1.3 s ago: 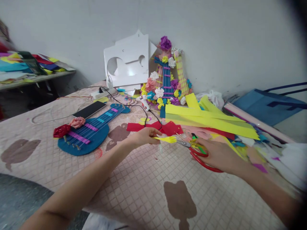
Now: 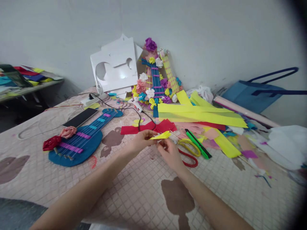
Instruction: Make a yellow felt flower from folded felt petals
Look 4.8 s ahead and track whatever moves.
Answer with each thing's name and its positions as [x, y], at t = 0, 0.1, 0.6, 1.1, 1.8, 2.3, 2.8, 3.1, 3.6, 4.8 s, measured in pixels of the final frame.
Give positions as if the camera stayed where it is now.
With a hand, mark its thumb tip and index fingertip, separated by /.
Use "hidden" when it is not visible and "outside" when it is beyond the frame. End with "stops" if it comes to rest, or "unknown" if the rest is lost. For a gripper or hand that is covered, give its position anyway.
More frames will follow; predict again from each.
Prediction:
folded yellow felt petals: [161, 136] [156, 133] [151, 132] [152, 134] [150, 132] [156, 146] [158, 145] [159, 147] [161, 148] [157, 144]
clear white thread bundle: [153, 151] [154, 150] [155, 147] [157, 142] [158, 141] [225, 137] [223, 141] stops
left hand: [157, 143]/[157, 136] [158, 143]/[158, 138] [154, 142]/[154, 138] [154, 143]/[153, 140] [157, 142]/[153, 138] [159, 145]/[160, 143] [161, 145]/[160, 142] [162, 147]/[160, 145] [163, 148]/[163, 149] [162, 143]/[157, 148]
right hand: [157, 144]/[157, 143] [157, 144]/[157, 143] [159, 140]/[160, 143] [160, 141]/[161, 142] [159, 143]/[159, 144] [220, 137]/[225, 138] [167, 142]/[167, 148] [161, 145]/[164, 149] [164, 144]/[165, 146] [177, 150]/[182, 146]

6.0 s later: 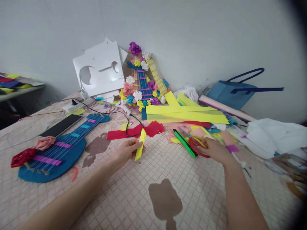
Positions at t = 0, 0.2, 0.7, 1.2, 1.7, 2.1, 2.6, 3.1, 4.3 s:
folded yellow felt petals: [141, 144] [140, 145] [140, 145] [142, 146] [145, 152] [147, 153] [151, 153] [153, 151] [149, 153]
red and yellow scissors: [197, 144] [197, 145] [201, 147] [204, 148] stops
left hand: [144, 143]/[140, 147] [144, 143]/[140, 147] [144, 142]/[140, 147] [143, 142]/[143, 146] [148, 150]/[145, 154] [145, 152]/[148, 155] [150, 156]/[148, 159] [152, 157]/[151, 160] [150, 150]/[151, 160]
right hand: [197, 146]/[204, 147] [197, 147]/[204, 148] [202, 143]/[207, 144] [148, 151]/[149, 154] [146, 148]/[148, 150] [150, 150]/[151, 151] [151, 152]/[152, 152] unknown

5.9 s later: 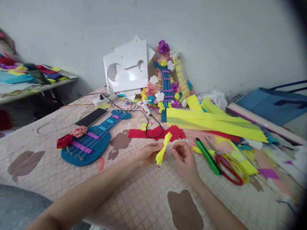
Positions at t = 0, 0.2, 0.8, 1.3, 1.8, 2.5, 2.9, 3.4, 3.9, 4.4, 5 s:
folded yellow felt petals: [164, 148] [165, 151] [165, 151] [165, 150] [166, 151] [170, 152] [169, 154] [169, 156] stops
left hand: [165, 146]/[164, 148] [167, 149]/[166, 151] [168, 150]/[167, 151] [167, 147]/[166, 149] [168, 149]/[165, 149] [170, 160]/[168, 156] [167, 162]/[167, 157] [164, 162]/[167, 157] [164, 157]/[163, 158] [165, 157]/[169, 151] [165, 156]/[166, 151]
right hand: [173, 150]/[174, 148] [175, 150]/[172, 147] [169, 156]/[169, 148] [168, 160]/[167, 146] [170, 159]/[169, 144] [173, 155]/[170, 152] [173, 156]/[169, 153] [172, 157]/[169, 155] [171, 157]/[168, 157] stops

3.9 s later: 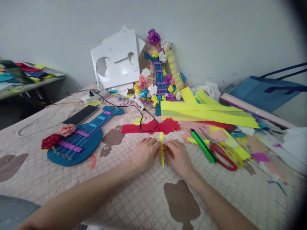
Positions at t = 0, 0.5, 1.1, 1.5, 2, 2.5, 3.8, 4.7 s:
left hand: [159, 150]/[159, 151] [160, 150]/[164, 144] [160, 149]/[161, 144] [160, 148]/[161, 147] [160, 151]/[161, 150] [159, 148]/[159, 151] [158, 149]/[158, 150] [157, 149]/[158, 149]

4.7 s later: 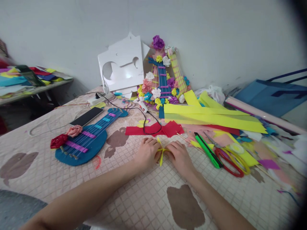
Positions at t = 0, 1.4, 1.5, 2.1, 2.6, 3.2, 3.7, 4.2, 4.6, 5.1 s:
thin wooden stick: [185, 140] [185, 140] [185, 140] [185, 140] [181, 136] [182, 136] [173, 149] [162, 147] [176, 144] [185, 134]
right hand: [166, 151]/[166, 153] [165, 154]/[166, 156] [165, 154]/[166, 156] [167, 152]/[166, 153] [184, 136]/[182, 135] [190, 143]/[184, 138] [174, 149]/[174, 146] [166, 154]/[168, 157] [173, 144]/[172, 144] [182, 137]/[185, 137]

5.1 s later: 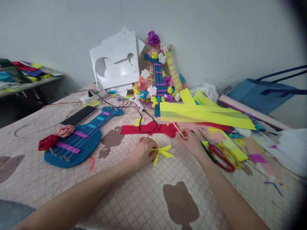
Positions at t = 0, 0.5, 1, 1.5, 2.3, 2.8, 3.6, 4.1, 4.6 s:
thin wooden stick: [180, 132] [179, 114] [177, 129] [159, 145] [174, 146] [166, 152] [159, 156] [160, 159] [161, 160]
small red felt piece: [170, 130] [173, 121] [170, 127] stops
left hand: [156, 151]/[157, 152] [156, 150]/[156, 152] [155, 152]/[157, 151] [156, 152]/[157, 153] [156, 156]/[156, 150] [156, 153]/[156, 150] [153, 153]/[155, 148] [147, 159]/[155, 156] [153, 160]/[159, 161]
right hand: [178, 135]/[180, 135] [178, 121]/[179, 118] [178, 135]/[178, 133] [162, 152]/[164, 152] [177, 145]/[174, 145] [169, 153]/[169, 146] [169, 158]/[164, 157] [168, 162]/[163, 161] [166, 163]/[162, 162]

